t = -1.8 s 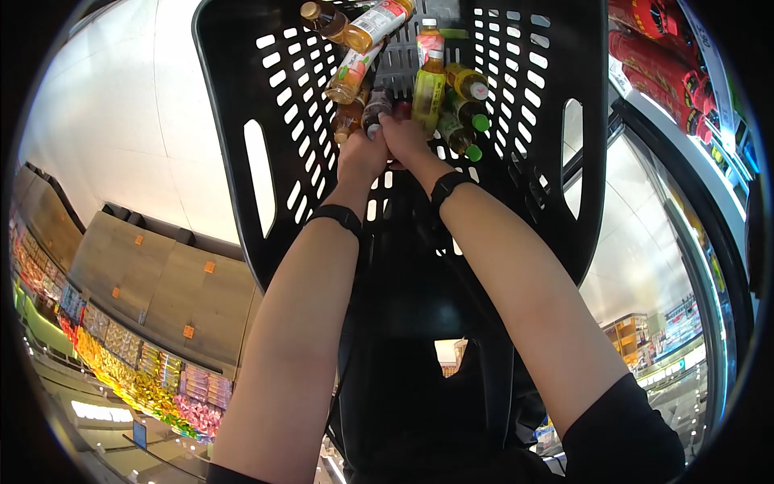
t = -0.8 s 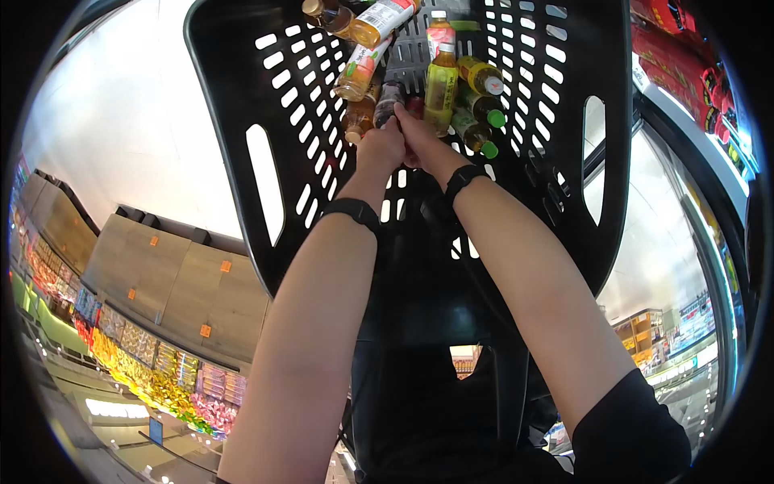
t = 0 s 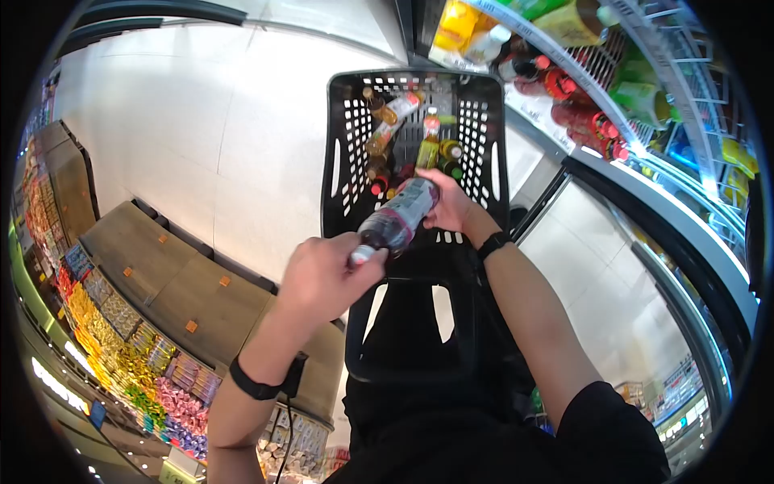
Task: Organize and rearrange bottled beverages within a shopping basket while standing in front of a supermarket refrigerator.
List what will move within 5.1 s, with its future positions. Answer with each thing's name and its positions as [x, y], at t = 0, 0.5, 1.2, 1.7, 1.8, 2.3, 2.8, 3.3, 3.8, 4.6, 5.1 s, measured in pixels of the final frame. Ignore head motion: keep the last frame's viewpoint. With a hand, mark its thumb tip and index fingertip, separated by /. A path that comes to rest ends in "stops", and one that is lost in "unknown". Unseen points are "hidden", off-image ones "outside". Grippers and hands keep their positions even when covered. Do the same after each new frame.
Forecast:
grape juice bottle with white cap: [400, 215] outside hidden hidden hidden hidden hidden hidden hidden hidden hidden
right hand: [421, 171]/[402, 192] outside/[326, 449] unknown

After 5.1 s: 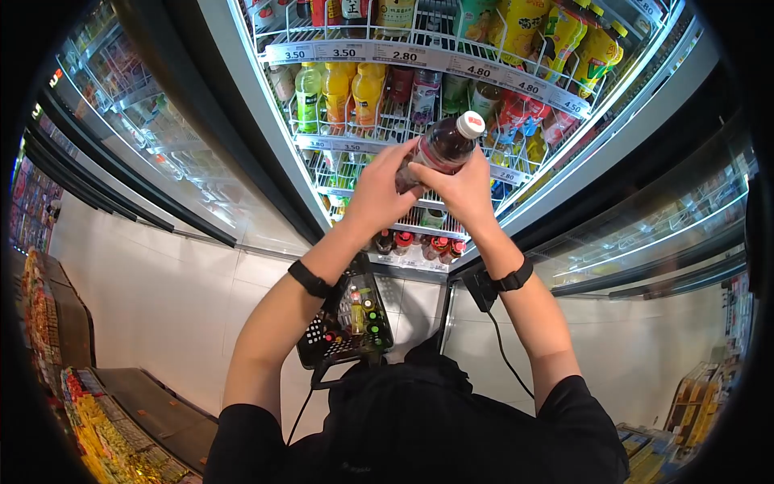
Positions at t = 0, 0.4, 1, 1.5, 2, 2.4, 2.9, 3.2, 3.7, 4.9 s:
grape juice bottle with white cap: [437, 152] [439, 120] [429, 117] [421, 103] [380, 165] stops
left hand: [425, 182]/[419, 137] [424, 127]/[427, 99] [424, 127]/[421, 99] [417, 116]/[411, 85] [352, 255]/[349, 245] [301, 333]/[301, 332] [319, 331]/[319, 333] [333, 337]/[334, 338] [333, 335]/[336, 339] [338, 329]/[336, 335]
right hand: [417, 167]/[438, 137] [433, 120]/[450, 90] [423, 117]/[436, 91] [414, 91]/[427, 67] [423, 186]/[422, 178] [385, 305]/[388, 297] [366, 329]/[374, 331] [358, 333]/[367, 333] [351, 335]/[357, 336] [336, 329]/[337, 334]

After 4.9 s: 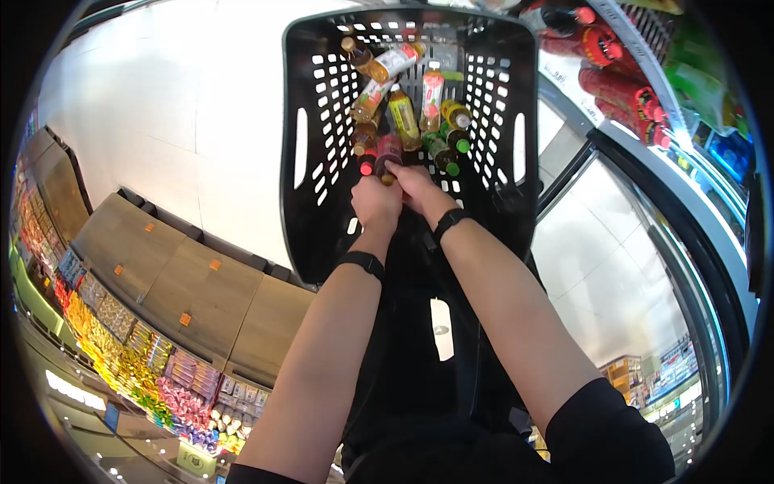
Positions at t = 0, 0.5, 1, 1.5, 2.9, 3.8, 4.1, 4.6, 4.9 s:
pink-label juice bottle with yellow cap: [388, 157] [370, 316] hidden hidden hidden hidden hidden hidden hidden
left hand: [394, 178]/[383, 188] [338, 478]/[304, 448] unknown
right hand: [387, 163]/[385, 170] [447, 250]/[404, 246] unknown

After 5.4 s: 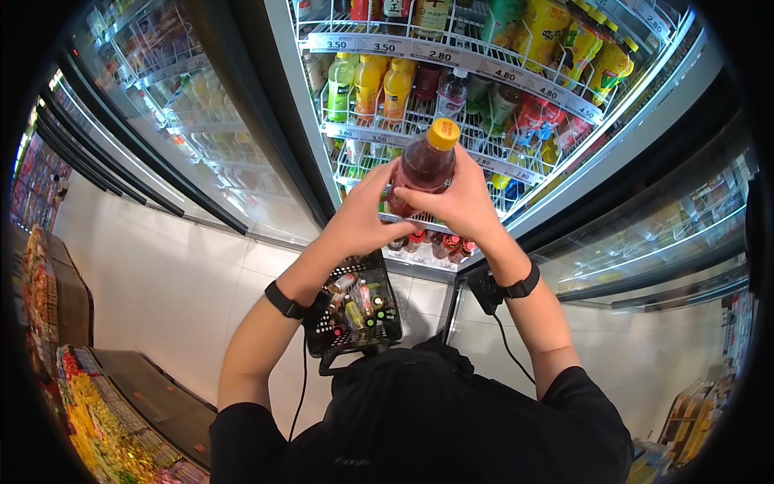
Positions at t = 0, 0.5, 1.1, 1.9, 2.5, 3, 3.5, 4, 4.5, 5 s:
pink-label juice bottle with yellow cap: [422, 172] [429, 124] [423, 100] [418, 107] stops
left hand: [419, 225]/[405, 159] [437, 150]/[426, 117] [432, 116]/[418, 83] [405, 112]/[402, 94] [304, 315]/[296, 314] [317, 335]/[317, 340] [337, 326]/[334, 329] [342, 329]/[339, 332] stops
right hand: [406, 194]/[424, 150] [434, 116]/[441, 88] [427, 100]/[431, 82] [422, 84]/[424, 60] [399, 312]/[399, 299] [399, 314]/[403, 311] [378, 308]/[380, 311] [359, 328]/[362, 330] [354, 326]/[357, 331] [346, 328]/[349, 336]

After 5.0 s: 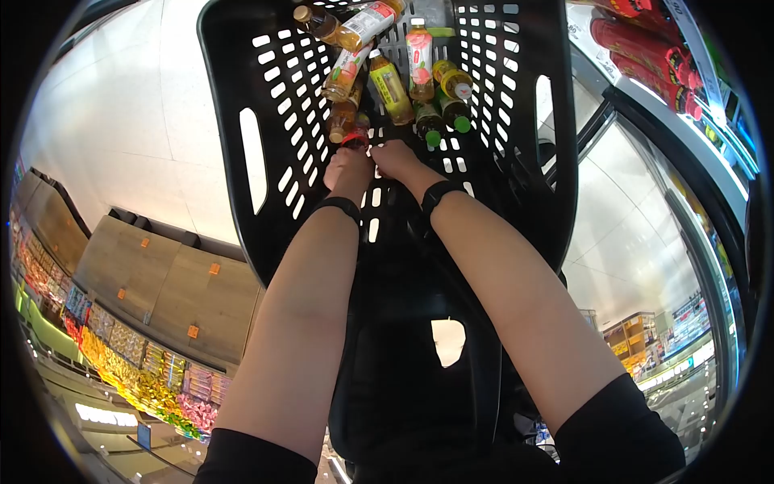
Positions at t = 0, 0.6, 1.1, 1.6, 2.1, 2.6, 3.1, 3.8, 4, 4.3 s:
red-label iced tea bottle: [356, 138] [402, 327] hidden hidden hidden hidden hidden hidden hidden hidden
left hand: [365, 147]/[347, 161] [394, 362]/[351, 344] unknown
right hand: [368, 149]/[376, 162] [474, 213]/[467, 206] unknown

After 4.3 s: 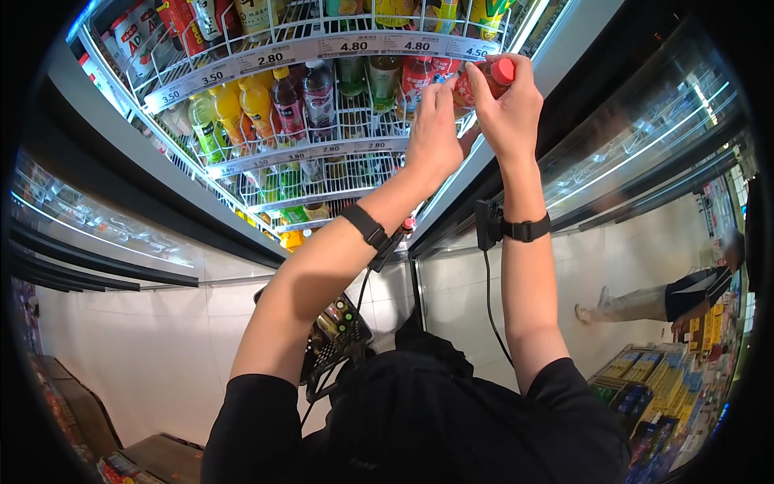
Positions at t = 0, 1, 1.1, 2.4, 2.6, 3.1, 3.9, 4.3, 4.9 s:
red-label iced tea bottle: [472, 90] [452, 80] [453, 79] [461, 60] stops
green tea bottle with green cap: [339, 320] [339, 320] [339, 320] [339, 320] [339, 320] [339, 320] [334, 321] [304, 328] [255, 347]
left hand: [475, 120]/[459, 75] [449, 102]/[443, 71] [449, 104]/[444, 73] [311, 369]/[311, 372] [319, 364]/[318, 365] [314, 336]/[314, 339] [326, 337]/[327, 336] [307, 339]/[301, 323] [284, 399]/[303, 365]
right hand: [471, 66]/[497, 59] [449, 66]/[465, 62] [452, 66]/[469, 62] [345, 335]/[349, 336] [345, 332]/[349, 335] [334, 323]/[339, 327] [337, 324]/[342, 335] [309, 323]/[322, 324] [250, 280]/[225, 291]

